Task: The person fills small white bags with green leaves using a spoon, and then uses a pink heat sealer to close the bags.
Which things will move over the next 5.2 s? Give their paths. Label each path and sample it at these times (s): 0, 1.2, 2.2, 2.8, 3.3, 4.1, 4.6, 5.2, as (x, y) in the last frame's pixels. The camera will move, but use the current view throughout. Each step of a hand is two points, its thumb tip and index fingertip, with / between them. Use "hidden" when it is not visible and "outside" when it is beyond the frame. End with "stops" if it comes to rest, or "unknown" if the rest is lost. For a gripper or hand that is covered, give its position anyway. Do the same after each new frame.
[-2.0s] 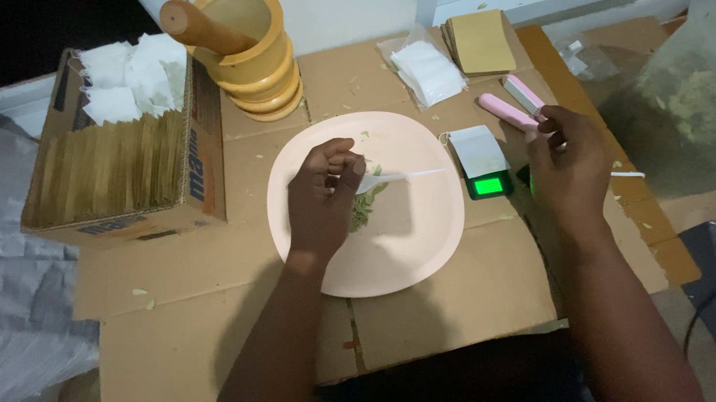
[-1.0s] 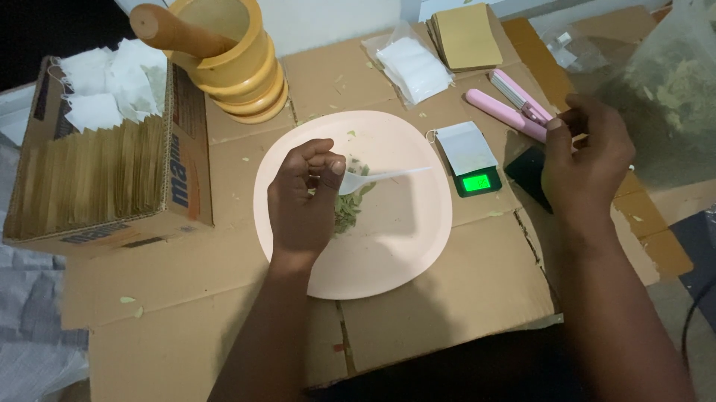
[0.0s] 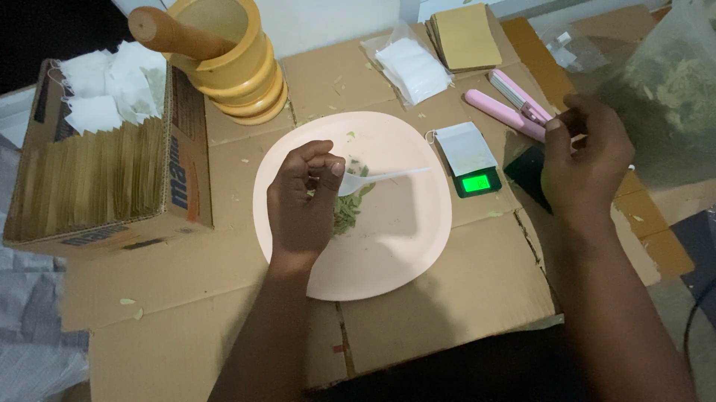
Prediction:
small white tea bag with string: (464, 147) (464, 147) (464, 147) (464, 147) (459, 151) (278, 153) (259, 155) (257, 158)
white plastic spoon: (375, 178) (375, 178) (375, 178) (375, 178) (375, 178) (353, 180) (358, 161) (334, 182)
left hand: (336, 164)/(326, 147) (337, 165)/(329, 148) (338, 165)/(330, 148) (336, 163)/(331, 148) (334, 162)/(328, 146) (277, 148)/(262, 135) (259, 144)/(249, 130) (253, 146)/(256, 133)
right hand: (559, 122)/(567, 98) (555, 121)/(565, 97) (555, 126)/(562, 99) (469, 118)/(482, 114) (469, 116)/(468, 105) (360, 167)/(351, 148) (378, 164)/(370, 155) (332, 164)/(330, 171)

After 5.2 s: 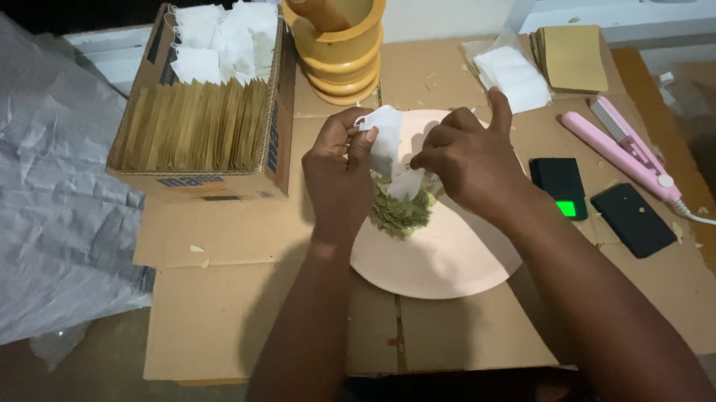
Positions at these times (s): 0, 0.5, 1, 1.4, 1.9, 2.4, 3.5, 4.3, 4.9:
small white tea bag with string: (384, 137) (385, 137) (387, 139) (386, 137) (391, 139) (392, 139) (408, 163) stops
white plastic spoon: (417, 176) (427, 174) (431, 175) (426, 173) (437, 168) (440, 168) (492, 141) (467, 169) (468, 169)
left hand: (367, 125)/(369, 113) (367, 125)/(370, 112) (373, 131)/(372, 113) (372, 130)/(373, 114) (377, 131)/(376, 114) (376, 130)/(379, 114) (397, 146)/(401, 139) stops
right hand: (421, 159)/(416, 165) (447, 171)/(427, 166) (461, 159)/(434, 159) (455, 162)/(431, 161) (464, 156)/(441, 155) (463, 161)/(439, 159) (517, 134)/(496, 132) (485, 166)/(475, 159) (488, 167)/(479, 161)

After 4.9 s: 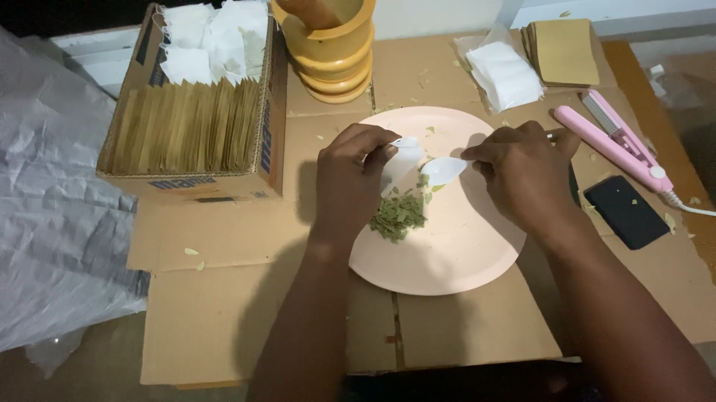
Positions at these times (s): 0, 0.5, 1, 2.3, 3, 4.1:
small white tea bag with string: (402, 161) (401, 162) (404, 169) (399, 148) (426, 155) (434, 155)
white plastic spoon: (461, 165) (463, 166) (483, 119) (448, 164) (446, 184) (446, 184)
left hand: (390, 145)/(397, 139) (390, 146)/(397, 141) (391, 154)/(401, 149) (385, 132)/(389, 122) (418, 146)/(398, 107) (432, 165)/(418, 121)
right hand: (481, 163)/(471, 156) (482, 163)/(469, 156) (506, 112)/(483, 109) (467, 167)/(456, 159) (451, 142)/(451, 142) (449, 163)/(448, 143)

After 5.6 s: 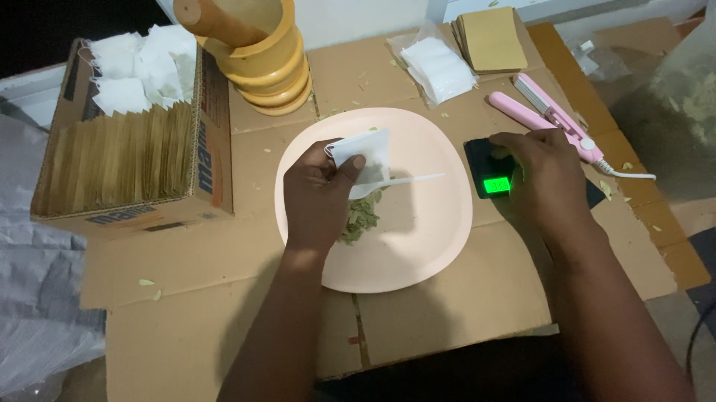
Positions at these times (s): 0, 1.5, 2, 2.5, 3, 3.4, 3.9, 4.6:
small white tea bag with string: (365, 159) (365, 160) (364, 160) (365, 160) (365, 161) (366, 161) (401, 176) (506, 133)
left hand: (359, 159)/(355, 148) (360, 161)/(357, 148) (358, 162)/(356, 148) (359, 161)/(354, 150) (360, 161)/(356, 149) (361, 162)/(360, 153) (395, 181)/(390, 163) (385, 173)/(364, 130)
right hand: (500, 199)/(491, 139) (514, 184)/(494, 135) (527, 159)/(513, 135) (531, 172)/(521, 136) (529, 175)/(520, 140) (525, 178)/(520, 141) (429, 183)/(423, 164) (526, 139)/(534, 118)

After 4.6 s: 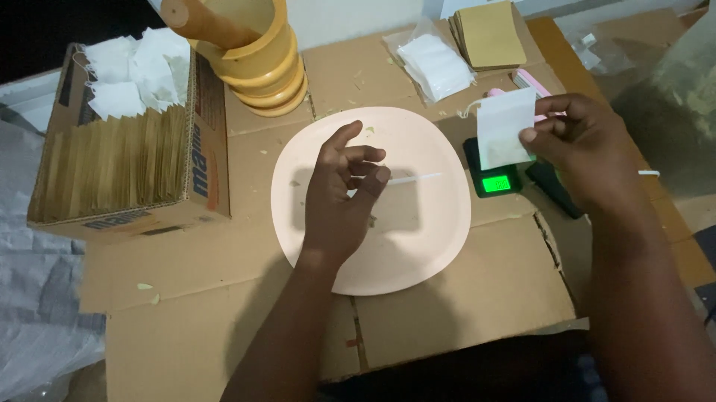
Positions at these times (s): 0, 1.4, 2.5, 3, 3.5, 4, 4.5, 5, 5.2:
small white tea bag with string: (505, 130) (488, 147) (488, 147) (488, 147) (488, 147) (488, 147) (488, 152) (400, 170) (375, 180)
left hand: (381, 173)/(359, 129) (378, 169)/(358, 131) (380, 169)/(359, 131) (381, 170)/(361, 132) (381, 170)/(361, 132) (381, 172)/(362, 132) (377, 172)/(360, 132) (359, 162)/(359, 130) (366, 182)/(370, 143)
right hand: (525, 135)/(533, 113) (562, 128)/(563, 111) (558, 125)/(564, 111) (560, 128)/(564, 111) (560, 127)/(562, 112) (508, 106)/(490, 94) (479, 117)/(467, 132) (410, 136)/(399, 146) (373, 158)/(369, 170)

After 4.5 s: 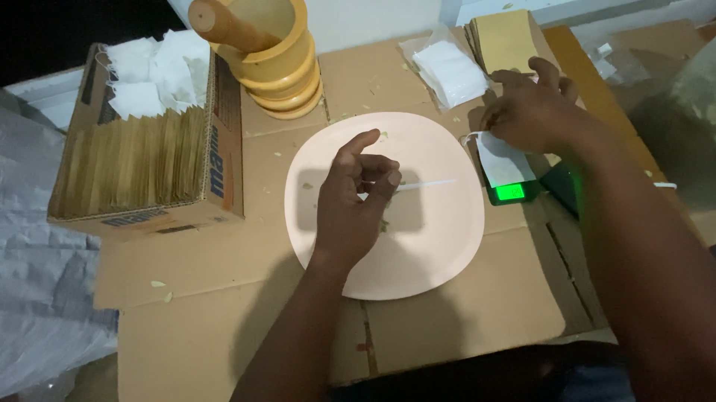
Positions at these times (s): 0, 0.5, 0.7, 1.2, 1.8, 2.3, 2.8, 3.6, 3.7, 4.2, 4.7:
small white tea bag with string: (502, 160) (419, 175) (392, 185) (364, 163) (364, 159) (363, 172) (373, 180) (381, 182) stops
pink heat sealer: (560, 125) (560, 125) (560, 125) (559, 116) (579, 101) (421, 144) (403, 159) (408, 158) stops
left hand: (393, 176)/(377, 137) (375, 166)/(375, 134) (382, 187)/(386, 148) (361, 159)/(362, 153) (357, 155)/(359, 149) (355, 155)/(364, 148) (360, 158)/(368, 156) (371, 166)/(374, 157) (372, 166)/(374, 158) (372, 166)/(375, 158) (371, 165)/(374, 143)
right hand: (494, 124)/(481, 139) (429, 142)/(418, 152) (392, 163)/(388, 175) (549, 127)/(562, 103) (571, 121)/(586, 83) (428, 171)/(419, 117) (412, 178)/(406, 137) (419, 177)/(411, 141) (422, 178)/(413, 141) (423, 174)/(410, 148) (423, 170)/(412, 146)

